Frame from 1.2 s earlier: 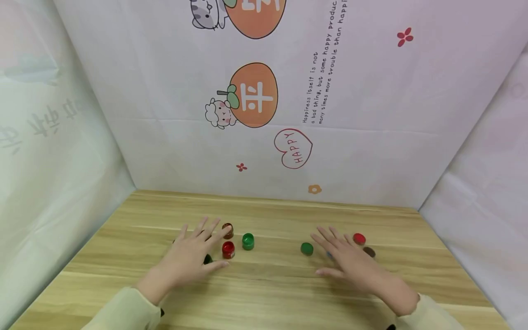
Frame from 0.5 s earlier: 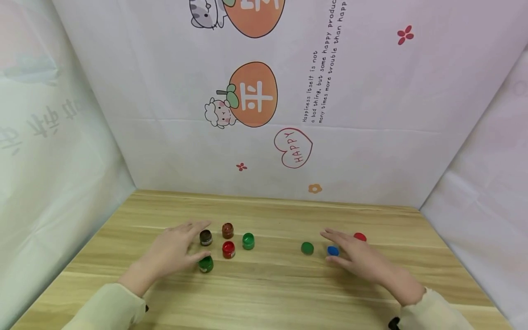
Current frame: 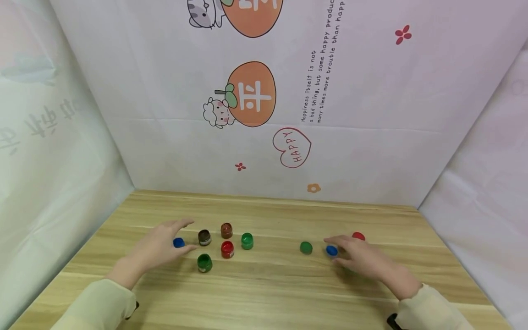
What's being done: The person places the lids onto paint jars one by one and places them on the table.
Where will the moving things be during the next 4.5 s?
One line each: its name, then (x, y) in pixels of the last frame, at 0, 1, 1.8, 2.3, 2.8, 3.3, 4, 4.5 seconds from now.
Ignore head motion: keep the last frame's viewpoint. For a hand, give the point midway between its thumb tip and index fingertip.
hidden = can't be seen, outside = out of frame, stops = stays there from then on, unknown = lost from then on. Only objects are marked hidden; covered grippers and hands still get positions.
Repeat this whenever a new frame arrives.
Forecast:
blue paint jar: (179, 244) (178, 246) (179, 245) (179, 245) (180, 235) (185, 227) (204, 226) (219, 231)
blue jar lid: (332, 250) (331, 250) (330, 251) (330, 250) (331, 250) (332, 245) (331, 243) (323, 240)
left hand: (201, 232) (184, 244) (184, 248) (184, 248) (186, 238) (190, 230) (209, 227) (226, 234)
right hand: (333, 251) (330, 256) (331, 254) (332, 254) (333, 252) (334, 249) (332, 246) (325, 244)

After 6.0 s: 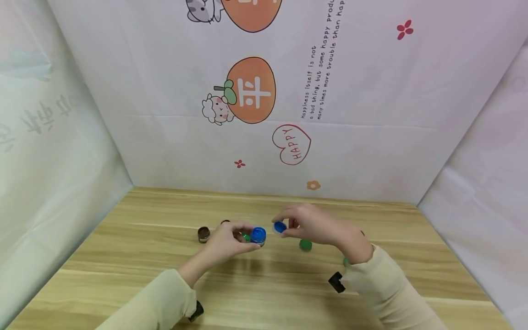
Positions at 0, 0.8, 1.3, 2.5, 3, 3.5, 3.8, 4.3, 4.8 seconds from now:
blue paint jar: (258, 237) (263, 243) (265, 245) (269, 247) stops
blue jar lid: (280, 226) (269, 235) (269, 237) (272, 239) (274, 241) stops
left hand: (263, 239) (269, 243) (271, 247) (276, 247) stops
right hand: (282, 231) (273, 238) (273, 241) (275, 241) (277, 243) stops

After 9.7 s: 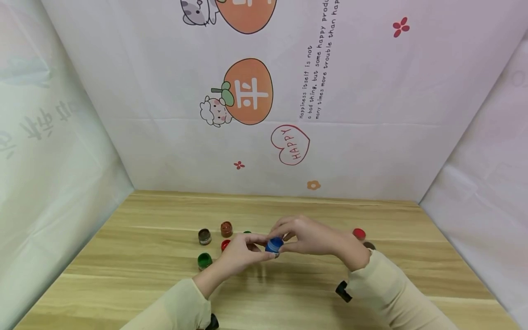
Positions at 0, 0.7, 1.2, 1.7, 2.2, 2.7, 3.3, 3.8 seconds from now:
blue paint jar: (273, 249) (270, 245) (271, 243) (280, 242) (284, 242) (287, 244) stops
blue jar lid: (276, 243) (273, 239) (274, 236) (282, 235) (286, 235) stops
left hand: (278, 249) (277, 244) (269, 237) (243, 237) (221, 241) (214, 257) (212, 264) (212, 266)
right hand: (277, 247) (275, 244) (276, 241) (284, 238) (288, 237) (290, 240) stops

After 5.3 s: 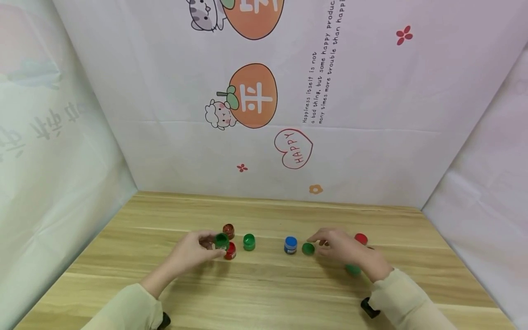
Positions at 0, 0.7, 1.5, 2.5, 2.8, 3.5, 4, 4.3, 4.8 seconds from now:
dark green paint jar: (221, 243) (235, 237) (250, 236) (258, 241) (261, 242) (267, 245) stops
dark green jar lid: (308, 248) (308, 248) (311, 243) (302, 234) (292, 231) (277, 236) (271, 238) stops
left hand: (228, 246) (242, 241) (258, 240) (265, 244) (268, 245) (274, 247) stops
right hand: (316, 248) (307, 251) (311, 247) (302, 238) (294, 235) (279, 239) (272, 244) stops

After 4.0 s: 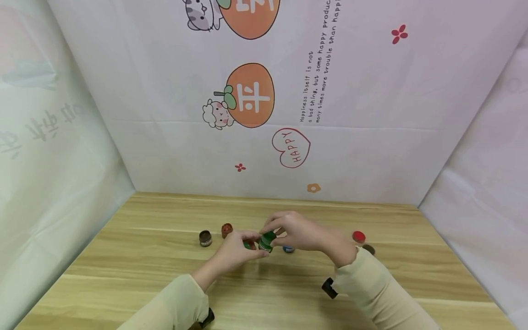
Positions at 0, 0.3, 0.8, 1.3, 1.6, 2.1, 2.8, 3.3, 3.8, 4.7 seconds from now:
left hand: (272, 247) (274, 249) (276, 249) (278, 249) (278, 250) (278, 250) (281, 249) (280, 248) (281, 250) (284, 250)

